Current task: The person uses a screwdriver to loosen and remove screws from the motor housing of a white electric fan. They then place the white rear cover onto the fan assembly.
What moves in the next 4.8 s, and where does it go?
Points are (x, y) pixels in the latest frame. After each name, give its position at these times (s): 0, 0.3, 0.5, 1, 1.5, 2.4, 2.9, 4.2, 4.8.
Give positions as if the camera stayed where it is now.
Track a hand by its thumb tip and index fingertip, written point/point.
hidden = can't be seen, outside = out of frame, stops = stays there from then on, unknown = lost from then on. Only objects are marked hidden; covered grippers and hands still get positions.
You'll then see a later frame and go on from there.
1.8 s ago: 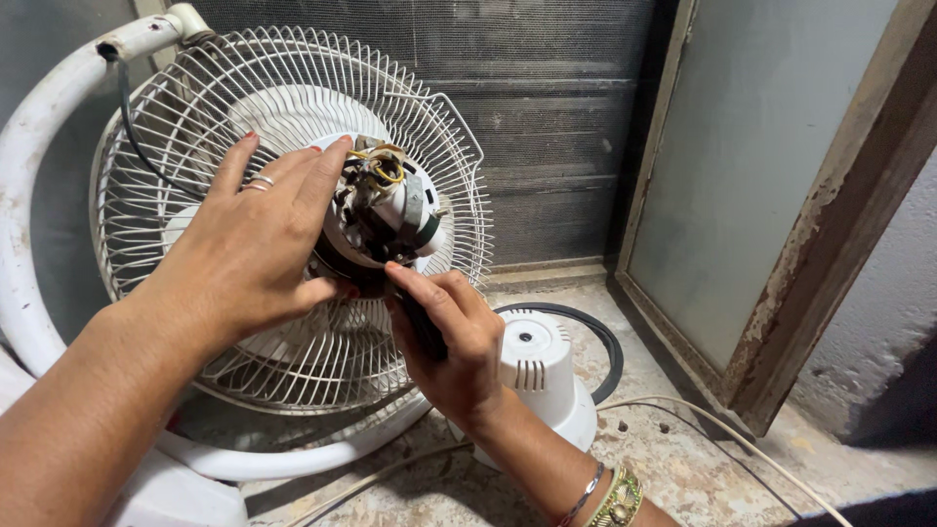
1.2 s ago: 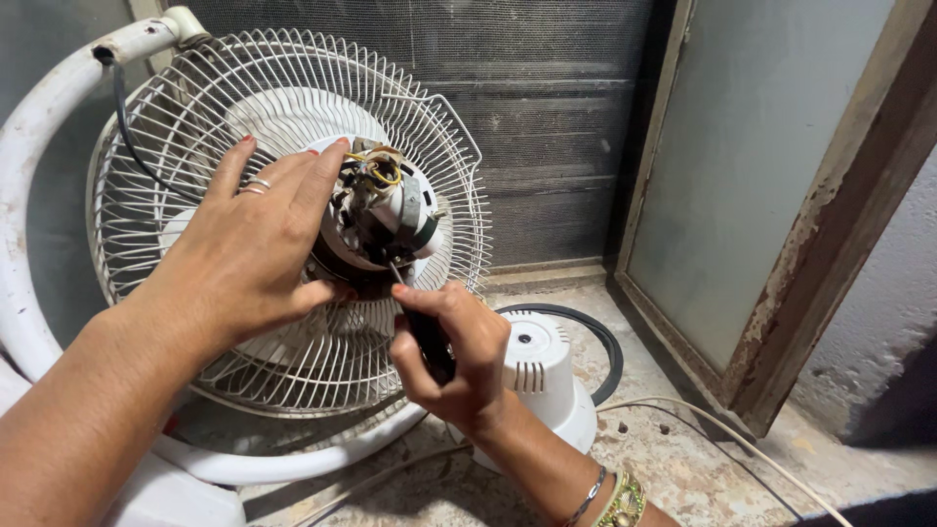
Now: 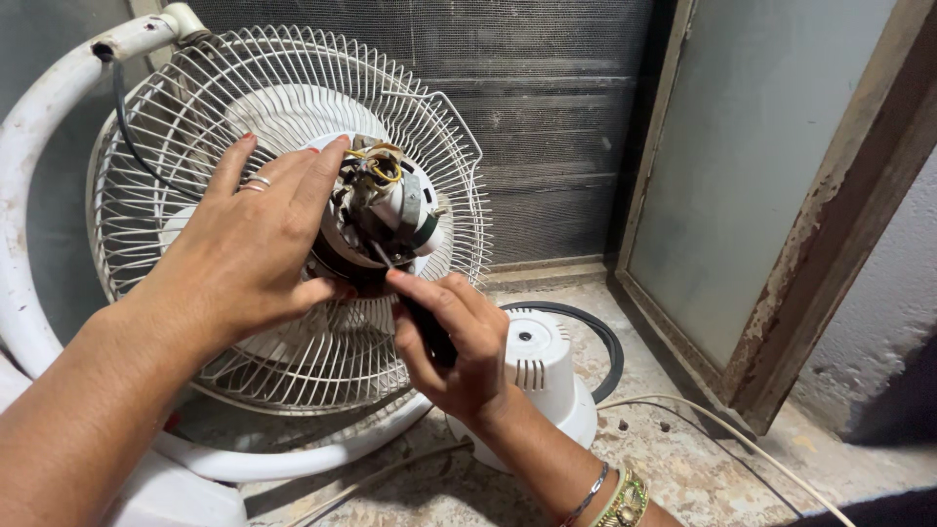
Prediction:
black-handled screwdriver: (419, 310) (415, 305) (414, 299) (430, 298) (412, 315) (532, 380) (444, 395) (533, 369) (511, 373)
left hand: (336, 293)/(328, 139) (349, 284)/(339, 136) (364, 257)/(361, 168) (340, 196)/(335, 203) (359, 220)/(337, 206) (354, 215)/(328, 214) (341, 311)/(346, 275) (390, 480)/(380, 413) (352, 444)/(334, 363)
right hand: (406, 308)/(398, 268) (407, 311)/(401, 279) (408, 310)/(406, 278) (428, 306)/(419, 278) (412, 323)/(400, 298) (571, 394)/(548, 379) (442, 411)/(433, 366) (535, 388)/(543, 358) (496, 381)/(499, 358)

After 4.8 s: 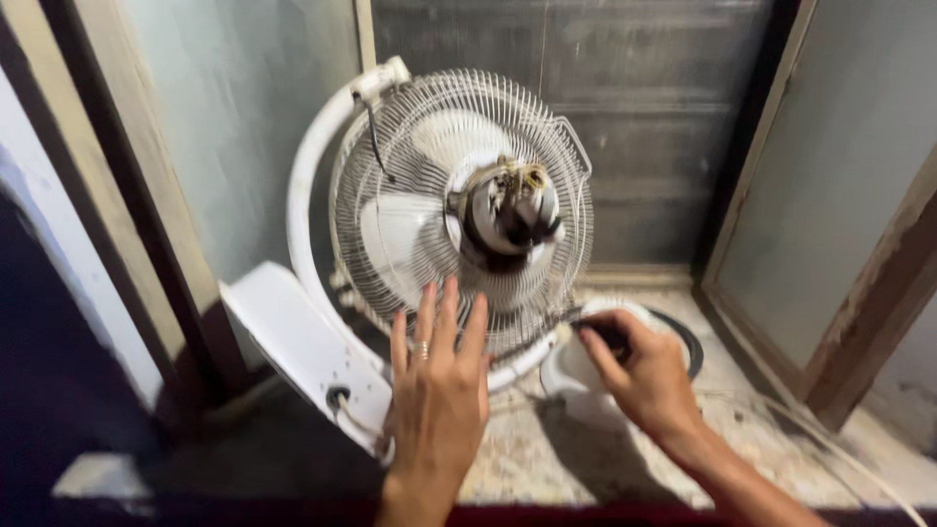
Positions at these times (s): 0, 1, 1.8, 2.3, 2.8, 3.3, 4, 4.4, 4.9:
black-handled screwdriver: (597, 331) (603, 197) (625, 210) (691, 303) (706, 375) (735, 393) (652, 388) (676, 367) (754, 297)
white plastic rear motor cover: (589, 366) (589, 366) (589, 366) (589, 366) (589, 366) (618, 364) (591, 301) (648, 290) (629, 167)
left hand: (483, 359)/(477, 301) (482, 269)/(463, 165) (507, 254)/(503, 155) (513, 257)/(518, 193) (648, 365)/(582, 285) (654, 359)/(582, 288) (642, 313)/(562, 202) (701, 322)/(619, 184) (722, 239)/(635, 25)
right hand: (585, 335)/(589, 319) (580, 209)/(586, 181) (605, 222)/(605, 200) (673, 316)/(662, 308) (703, 379)/(693, 380) (737, 394)/(734, 395) (633, 407)/(641, 360) (689, 368)/(729, 305) (818, 305)/outside

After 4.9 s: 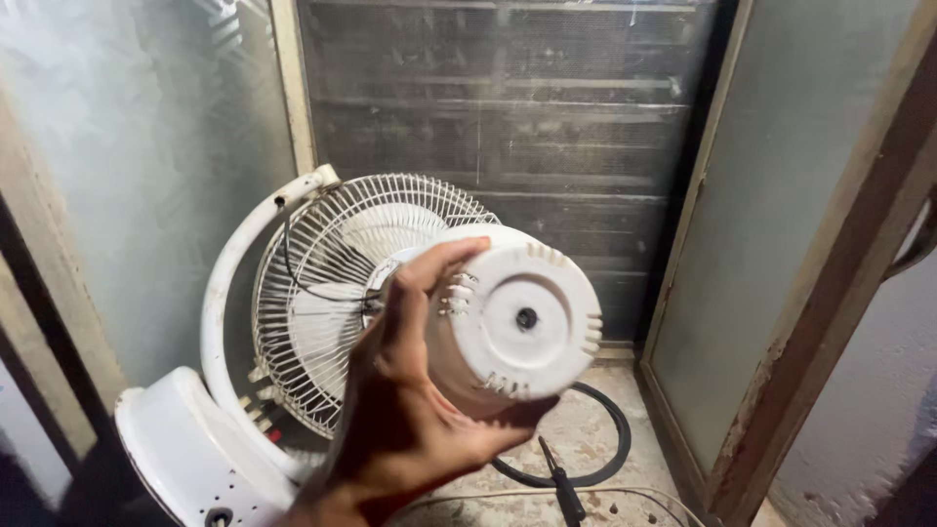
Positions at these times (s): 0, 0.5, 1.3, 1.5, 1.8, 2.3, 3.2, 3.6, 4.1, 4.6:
white plastic rear motor cover: (505, 322) (518, 257) (450, 318) (445, 323) (434, 320) (450, 323) (463, 318) (573, 355) (514, 336) (454, 320)
left hand: (556, 418)/(465, 247) (586, 325)/(532, 160) (416, 338)/(428, 274) (405, 339)/(419, 280) (380, 314)/(388, 264) (344, 315)/(349, 280) (317, 292)/(325, 293) (333, 283)/(334, 275) (325, 288)/(335, 277) (319, 284)/(336, 281)
right hand: (654, 474)/(776, 384) (495, 337)/(578, 207) (472, 369)/(490, 260) (467, 372)/(485, 267) (443, 380)/(480, 272) (435, 350)/(519, 305) (457, 346)/(537, 314) (571, 376)/(608, 350) (515, 362)/(586, 342) (438, 337)/(527, 328)

